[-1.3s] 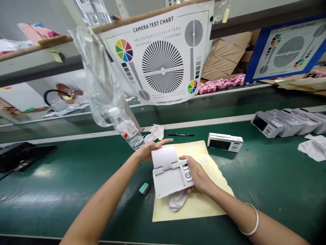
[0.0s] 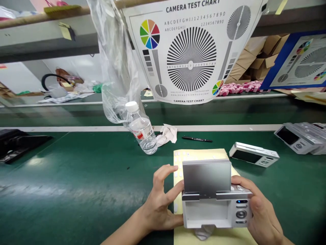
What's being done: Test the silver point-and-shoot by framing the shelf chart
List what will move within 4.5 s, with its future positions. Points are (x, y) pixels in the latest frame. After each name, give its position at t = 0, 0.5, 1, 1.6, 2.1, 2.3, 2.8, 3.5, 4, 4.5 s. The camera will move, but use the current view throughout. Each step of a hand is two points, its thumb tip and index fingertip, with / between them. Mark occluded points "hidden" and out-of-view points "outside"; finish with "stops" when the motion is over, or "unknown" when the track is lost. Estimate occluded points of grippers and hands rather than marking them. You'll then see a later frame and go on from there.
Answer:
silver point-and-shoot camera: (215, 204) (208, 206) outside (279, 232) (181, 210) (199, 212) (237, 219) hidden hidden hidden
left hand: (189, 208)/(187, 183) (192, 229)/(181, 183) (149, 185)/(162, 157) (163, 183)/(172, 159) (139, 162)/(183, 157) outside/(222, 208) (185, 212)/(190, 173) unknown
right hand: (252, 190)/(228, 181) (243, 188)/(222, 172) (228, 186)/(195, 182) (229, 184)/(197, 166) (198, 176)/(193, 178) (204, 171)/(197, 170) (314, 192)/(281, 163) unknown

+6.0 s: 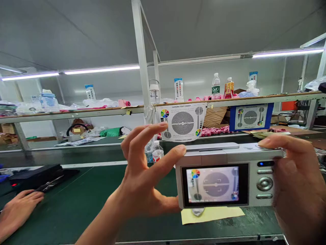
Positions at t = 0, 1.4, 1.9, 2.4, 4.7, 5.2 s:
silver point-and-shoot camera: (227, 178) (216, 168) (192, 197) (195, 196) hidden (187, 202)
left hand: (198, 193)/(186, 154) (193, 174)/(184, 153) (187, 184)/(190, 179) (181, 204)/(183, 186) unknown
right hand: (279, 155)/(262, 147) (252, 155)/(244, 143) unknown

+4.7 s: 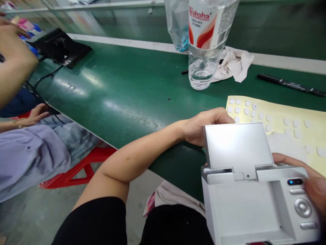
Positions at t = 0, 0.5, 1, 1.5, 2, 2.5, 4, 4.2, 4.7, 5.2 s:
silver point-and-shoot camera: hidden (251, 195) (250, 191) (261, 173) (260, 151) (257, 150) (262, 150) (261, 150) (259, 151) (254, 147)

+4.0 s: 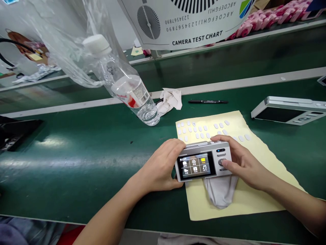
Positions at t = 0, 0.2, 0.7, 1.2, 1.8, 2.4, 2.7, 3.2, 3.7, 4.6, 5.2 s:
silver point-and-shoot camera: (203, 162) (203, 162) (203, 162) (200, 161) (204, 163) (206, 164) (208, 165) (205, 163) (209, 190) (219, 180) (204, 169)
left hand: (185, 174)/(190, 147) (185, 173)/(190, 148) (184, 173)/(190, 148) (181, 176)/(186, 145) (184, 177)/(191, 147) (190, 177)/(193, 149) (192, 179)/(194, 151) (188, 175)/(191, 147) (188, 182)/(195, 150) (214, 235)/(201, 179) (201, 183)/(198, 173)
right hand: (217, 159)/(212, 141) (217, 160)/(212, 142) (216, 159)/(210, 142) (216, 165)/(206, 137) (218, 162)/(209, 138) (219, 158)/(211, 137) (219, 159)/(212, 137) (219, 156)/(212, 137) (225, 221)/(223, 150) (248, 178)/(221, 143) (227, 146)/(215, 138)

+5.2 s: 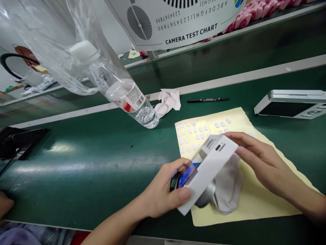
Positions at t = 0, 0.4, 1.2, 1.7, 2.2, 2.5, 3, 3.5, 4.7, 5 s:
silver point-and-shoot camera: (205, 174) (200, 163) (199, 166) (204, 160) (210, 156) (207, 152) (212, 166) (217, 176) (208, 169) (209, 170)
white wiping cloth: (228, 185) (231, 157) (236, 151) (222, 132) stops
left hand: (198, 192)/(199, 177) (202, 186)/(191, 173) (198, 191)/(194, 163) (209, 205)/(164, 140) (200, 189)/(176, 142) (186, 169)/(180, 138) (190, 176)/(193, 150) (199, 190)/(199, 159) (201, 194)/(198, 157) (213, 199)/(204, 163)
right hand: (228, 147)/(216, 139) (237, 166)/(238, 174) (247, 134)/(241, 121) (218, 147)/(207, 135) (222, 143)/(215, 126) (223, 152)/(221, 127) (231, 162)/(219, 147) (241, 164)/(222, 157) (257, 177)/(219, 133) (247, 172)/(217, 136)

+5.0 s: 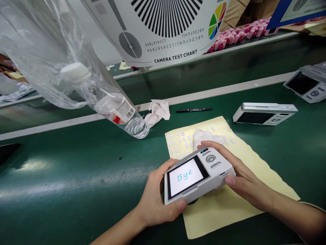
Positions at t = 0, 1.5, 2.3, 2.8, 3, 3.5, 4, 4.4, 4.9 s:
silver point-and-shoot camera: (197, 177) (172, 90) (166, 84) stops
silver point-and-shoot camera: (265, 114) (265, 114) (264, 110) (187, 140) (185, 152) (189, 155) (190, 157) (196, 165) (194, 160)
small black memory card: hidden (191, 168) (206, 151) (216, 139) (217, 145) (212, 149) hidden hidden hidden
left hand: (195, 203)/(190, 170) (179, 91)/(174, 81) (257, 109)/(254, 105) (178, 129)/(181, 128) (173, 144)/(176, 142) (171, 147)/(178, 144) (170, 149)/(175, 145) (172, 158)/(185, 153) (184, 176)/(182, 155)
right hand: (223, 175)/(201, 144) (194, 173)/(196, 172) (189, 170)/(195, 167) (214, 136)/(218, 147) (219, 139)/(220, 151) (212, 145)/(217, 156) (210, 146)/(216, 156) (218, 153)/(201, 140) (214, 153)/(201, 136)

